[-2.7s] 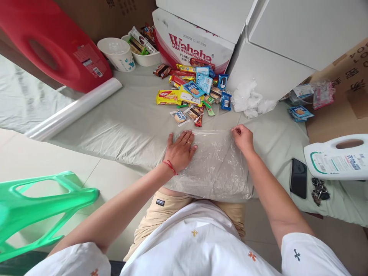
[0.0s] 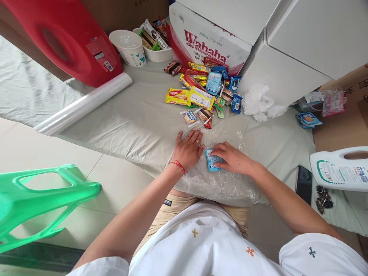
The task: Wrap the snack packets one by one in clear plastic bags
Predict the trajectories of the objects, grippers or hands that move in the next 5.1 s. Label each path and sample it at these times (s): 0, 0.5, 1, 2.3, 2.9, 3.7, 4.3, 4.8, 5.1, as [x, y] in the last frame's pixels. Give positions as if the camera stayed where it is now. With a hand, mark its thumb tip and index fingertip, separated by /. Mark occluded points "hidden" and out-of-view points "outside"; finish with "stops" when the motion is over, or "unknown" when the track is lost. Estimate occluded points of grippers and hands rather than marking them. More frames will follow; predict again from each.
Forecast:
clear plastic wrap sheet: [219, 165] [219, 165] [219, 165] [218, 162] [228, 166] [227, 164] [224, 158] [225, 163] [231, 163]
light blue snack packet: [214, 83] [214, 83] hidden [215, 159] stops
left hand: [203, 145]/[204, 134] [203, 145]/[204, 134] [203, 145]/[204, 134] [198, 137]/[191, 136] [221, 128]/[217, 130] [221, 150]/[218, 146] [200, 133]/[196, 136] [203, 129]/[198, 129] [216, 155]/[215, 137]
right hand: [214, 162]/[210, 155] [221, 87]/[222, 91] unknown

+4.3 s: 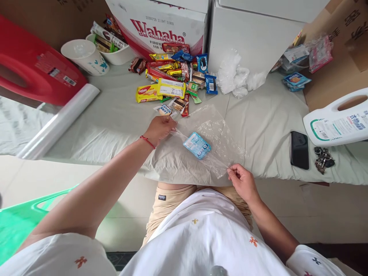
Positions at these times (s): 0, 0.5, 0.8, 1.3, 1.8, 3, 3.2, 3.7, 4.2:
clear plastic wrap sheet: [207, 142] [208, 147] [214, 145] [210, 143] [201, 144] [191, 144] [202, 141] stops
light blue snack packet: [197, 145] [197, 145] [197, 147] [197, 148] [197, 149] [195, 149] [199, 153] [202, 148] [204, 147]
left hand: [176, 124]/[173, 127] [177, 118]/[173, 120] [192, 141]/[190, 123] [186, 136]/[185, 136] [183, 134]/[176, 131] [157, 138]/[155, 135] [190, 152]/[195, 142] [197, 151]/[199, 141] [198, 150]/[199, 140]
right hand: [227, 169]/[229, 175] [232, 167]/[233, 172] [235, 162]/[237, 168] [242, 145]/[242, 148] [203, 141]/[201, 135] [187, 138]/[188, 141] [191, 137]/[186, 137] [217, 138]/[218, 140] [194, 122]/[192, 114]

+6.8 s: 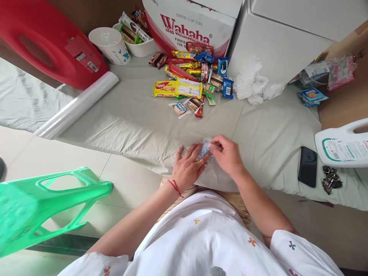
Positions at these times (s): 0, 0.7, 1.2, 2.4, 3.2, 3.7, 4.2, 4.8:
clear plastic wrap sheet: [205, 150] [200, 150] [209, 146] [203, 145] [203, 154] [211, 159] [210, 157] [210, 154]
light blue snack packet: [205, 150] [201, 149] [210, 145] [202, 145] [202, 153] [209, 159] [208, 157] [210, 154]
left hand: [204, 163]/[210, 155] [185, 159]/[184, 161] [205, 146]/[205, 148] [203, 162]/[212, 147] [206, 152]/[203, 160] [219, 170]/[212, 170] unknown
right hand: [210, 144]/[211, 146] [195, 169]/[190, 157] [200, 163]/[203, 142] [210, 140]/[207, 136] [212, 151]/[213, 154] [215, 157]/[216, 160] [218, 155]/[214, 161] [215, 154]/[214, 157]

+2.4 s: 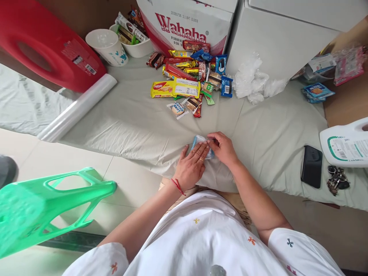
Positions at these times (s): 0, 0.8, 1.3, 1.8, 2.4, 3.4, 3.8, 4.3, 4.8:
clear plastic wrap sheet: [201, 146] [200, 154] [207, 161] [207, 158] [208, 155] [214, 159] [214, 159] [228, 177] [328, 94]
light blue snack packet: hidden hidden hidden hidden hidden hidden [214, 159] [228, 177] [328, 94]
light blue snack packet: [201, 146] [200, 154] [207, 160] [207, 158] [208, 155] [214, 160] hidden hidden hidden
left hand: [202, 163]/[211, 148] [203, 153]/[201, 160] [216, 172]/[210, 171] unknown
right hand: [209, 140]/[206, 136] [210, 151]/[212, 155] [213, 158]/[215, 161] [216, 156]/[213, 161] [213, 155]/[212, 157] [217, 168]/[208, 161] [219, 159]/[216, 156] [234, 174]/[231, 177] [340, 101]/[334, 111]

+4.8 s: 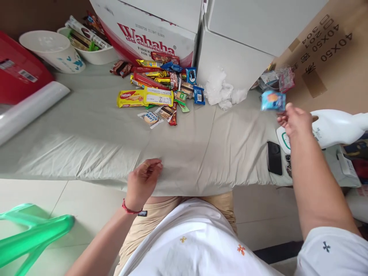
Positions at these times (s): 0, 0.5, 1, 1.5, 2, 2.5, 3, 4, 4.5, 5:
clear plastic wrap sheet: [273, 101] [275, 91] stops
light blue snack packet: [273, 101] [275, 91] stops
crumpled clear plastic piece: hidden hidden [217, 89] [215, 93] [221, 89] [200, 104] [215, 83] [197, 117] hidden hidden
small crumpled plastic wad: hidden hidden hidden hidden hidden hidden hidden [192, 141] [187, 147] [185, 147]
folded clear plastic bag: hidden hidden hidden [214, 108] [214, 102] [197, 122] [204, 119] stops
left hand: [160, 166]/[160, 163] [140, 164]/[147, 168] [144, 165]/[151, 168] [142, 165]/[150, 168] [144, 164]/[149, 167] [202, 135]/[190, 123] [183, 134]/[180, 132] [189, 143]/[186, 142] [182, 149]/[180, 149] [179, 150]/[178, 150]
right hand: [281, 106]/[279, 114] [225, 138]/[225, 140] [215, 89]/[218, 84] [217, 94]/[218, 96] [222, 92]/[225, 95] [200, 110]/[205, 112] [217, 82]/[221, 88] [200, 125]/[205, 126] unknown

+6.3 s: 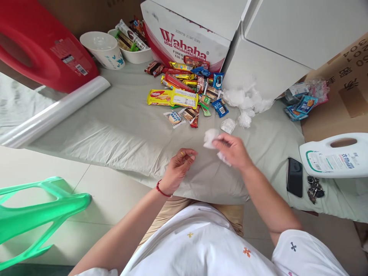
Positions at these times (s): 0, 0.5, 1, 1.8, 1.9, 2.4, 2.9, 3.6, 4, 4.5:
folded clear plastic bag: [228, 126] [228, 126] [241, 106] [211, 136] [215, 127] [220, 125] [213, 128] [211, 127] [215, 133] [215, 135]
left hand: [197, 157]/[197, 155] [178, 161]/[181, 164] [182, 165]/[185, 168] [209, 138]/[204, 139] [211, 131]/[206, 131] [214, 134]/[213, 130] [213, 134]/[214, 135] [195, 117]/[193, 121] [202, 120]/[198, 124] [215, 130]/[209, 133]
right hand: [213, 141]/[215, 144] [240, 104]/[240, 108] [238, 107]/[234, 102] [223, 130]/[215, 129] [232, 127]/[220, 127] [219, 131]/[220, 131] [216, 135]/[215, 134] [217, 141]/[217, 141] [229, 130]/[219, 134] [216, 138]/[218, 140]

